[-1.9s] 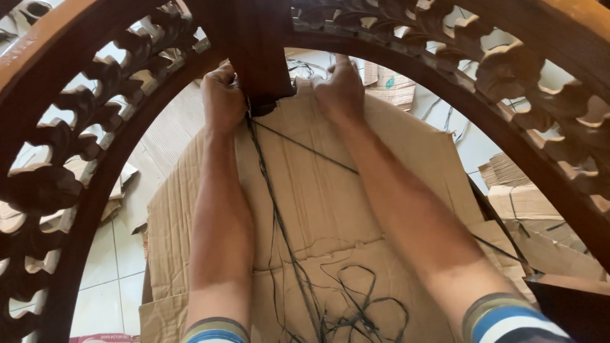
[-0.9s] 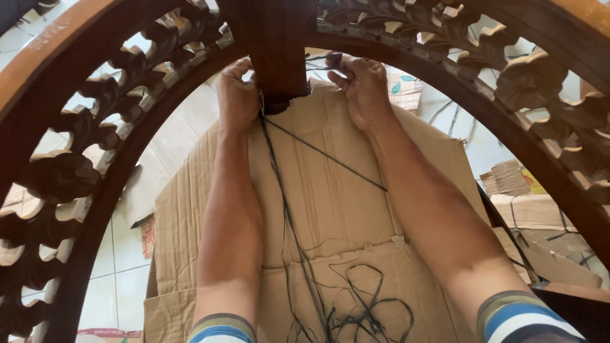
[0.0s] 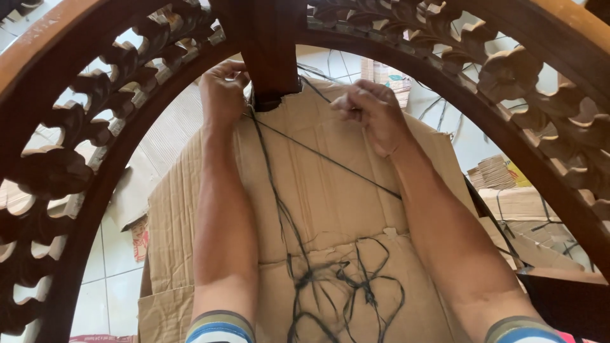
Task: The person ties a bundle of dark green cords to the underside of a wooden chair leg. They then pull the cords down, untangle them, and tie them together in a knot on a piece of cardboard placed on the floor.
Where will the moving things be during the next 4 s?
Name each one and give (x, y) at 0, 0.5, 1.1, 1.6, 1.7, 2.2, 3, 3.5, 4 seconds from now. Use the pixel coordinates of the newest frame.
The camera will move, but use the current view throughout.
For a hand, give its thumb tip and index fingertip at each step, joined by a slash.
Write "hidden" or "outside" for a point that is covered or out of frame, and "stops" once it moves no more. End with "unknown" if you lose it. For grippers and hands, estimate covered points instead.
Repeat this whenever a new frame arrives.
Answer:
dark green plastic cord: (295, 238) (293, 217) (289, 207) (289, 209) (289, 208) (290, 198) (281, 193) (288, 187) (291, 182)
left hand: (246, 73)/(251, 69) (252, 85)/(250, 76) (251, 94)/(247, 89) (241, 96)/(254, 98) (241, 98)/(255, 101) (238, 106)/(249, 103) (229, 96)/(236, 96) (236, 87)/(240, 92) (237, 83)/(238, 89)
right hand: (352, 92)/(351, 100) (363, 113)/(351, 116) (369, 113)/(355, 107) (373, 113)/(359, 108) (376, 111)/(362, 108) (377, 116)/(364, 113) (368, 126)/(357, 125) (374, 137)/(367, 142) (375, 153)/(368, 160)

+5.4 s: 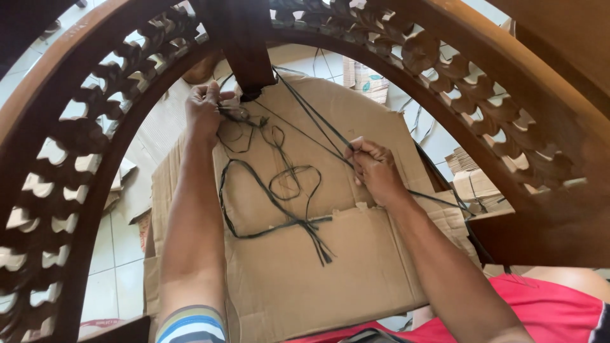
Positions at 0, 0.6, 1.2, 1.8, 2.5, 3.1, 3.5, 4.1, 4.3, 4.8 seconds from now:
dark green plastic cord: (278, 152) (284, 193) (274, 191) (285, 202) (294, 206) (328, 182) (344, 189) (321, 181) (332, 202) (341, 239)
left hand: (211, 80)/(214, 89) (276, 270)/(249, 248) (294, 270)/(270, 242) (295, 276)/(269, 248) (318, 262)/(307, 250) (354, 185)/(360, 179) (392, 250)/(411, 252) (363, 289)/(372, 279) (377, 287)/(381, 293) (366, 286)/(373, 289)
right hand: (355, 155)/(345, 155) (361, 162)/(351, 165) (361, 164)/(354, 164) (370, 164)/(362, 166) (376, 192)/(362, 188) (397, 183)/(394, 184) (375, 190)/(365, 187) (338, 194)/(329, 187) (332, 192)/(323, 191) (369, 252)/(353, 255)

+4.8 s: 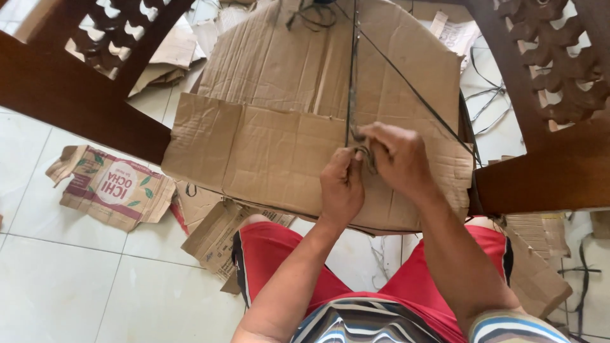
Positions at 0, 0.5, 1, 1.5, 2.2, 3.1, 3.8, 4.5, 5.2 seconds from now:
dark green plastic cord: (353, 110) (360, 136) (366, 117) (382, 122) (381, 125) (380, 111) (336, 55) (255, 66) (269, 62)
left hand: (359, 151)/(364, 161) (355, 151)/(359, 169) (373, 163)/(370, 179) (363, 158)/(359, 177) (355, 156)/(359, 172) (318, 148)/(326, 166) (224, 132)/(237, 140) (176, 119)/(180, 131) (182, 126)/(194, 144)
right hand: (372, 139)/(357, 132) (371, 189)/(363, 197) (383, 98)/(378, 95) (394, 181)/(384, 176) (356, 202)/(365, 207) (375, 144)/(383, 135) (352, 73)/(361, 79) (223, 142)/(209, 121) (300, 74)/(325, 60)

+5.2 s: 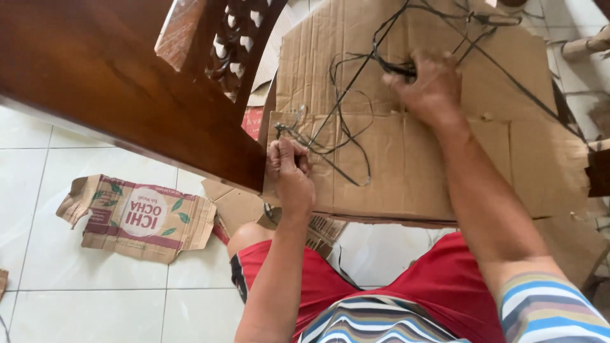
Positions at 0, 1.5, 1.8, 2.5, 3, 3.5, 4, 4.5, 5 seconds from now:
dark green plastic cord: (372, 65) (451, 107) (457, 103) (456, 105) (454, 104) (454, 105) (444, 98) stops
left hand: (280, 138)/(295, 156) (279, 140)/(298, 156) (281, 139)/(299, 157) (283, 138)/(301, 155) (289, 139)/(304, 159) (292, 139)/(306, 158) (279, 132)/(294, 147) (272, 128)/(288, 143) (282, 151)/(276, 139)
right hand: (390, 77)/(410, 61) (372, 170)/(371, 183) (385, 156)/(379, 169) (385, 154)/(381, 164) (395, 149)/(385, 158) (396, 148)/(386, 159) (386, 113)/(388, 120) (312, 154)/(308, 143) (313, 144)/(311, 138)

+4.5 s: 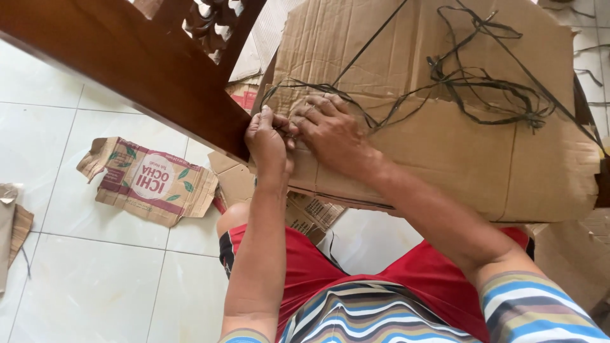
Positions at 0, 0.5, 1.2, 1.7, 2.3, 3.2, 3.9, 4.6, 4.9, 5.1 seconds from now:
dark green plastic cord: (438, 81) (437, 77) (365, 96) (329, 86) (330, 79) (355, 81) (296, 90) (240, 206) (313, 189) (392, 154)
left hand: (262, 104)/(277, 120) (265, 125)/(264, 115) (220, 160)/(234, 164) (226, 109)/(241, 111) (200, 118)/(214, 122) (183, 206)/(205, 210) (213, 236)/(237, 243) (222, 215)/(244, 230) (259, 216)/(261, 220) (267, 216)/(269, 219)
right hand: (300, 133)/(296, 121) (305, 124)/(301, 117) (271, 106)/(270, 104) (291, 106)/(285, 102) (253, 110)/(241, 104) (393, 84)/(399, 74) (222, 192)/(228, 165) (307, 257)/(303, 262) (411, 189)/(395, 181) (508, 118)/(491, 81)

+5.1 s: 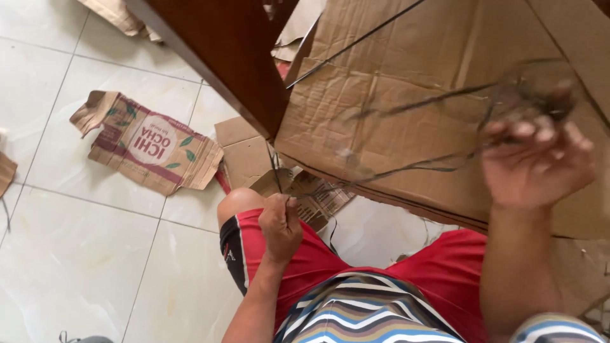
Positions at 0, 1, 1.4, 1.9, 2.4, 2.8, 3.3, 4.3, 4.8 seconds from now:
dark green plastic cord: (443, 152) (489, 136) (498, 132) (520, 125) (507, 113) (508, 102) (523, 87) (520, 98) (524, 82)
left hand: (295, 199)/(296, 203) (307, 197)/(307, 209) (310, 192)/(309, 208) (355, 182)/(345, 188) (450, 144)/(448, 140) (468, 120)/(469, 114) (474, 106)/(469, 110) (486, 107)/(481, 115) (486, 101)/(480, 112)
right hand: (574, 131)/(566, 90) (574, 157)/(585, 132) (408, 190)/(411, 183) (483, 153)/(489, 152) (513, 118)/(516, 119) (557, 90)/(561, 90) (571, 90)/(579, 71) (504, 129)/(506, 126) outside

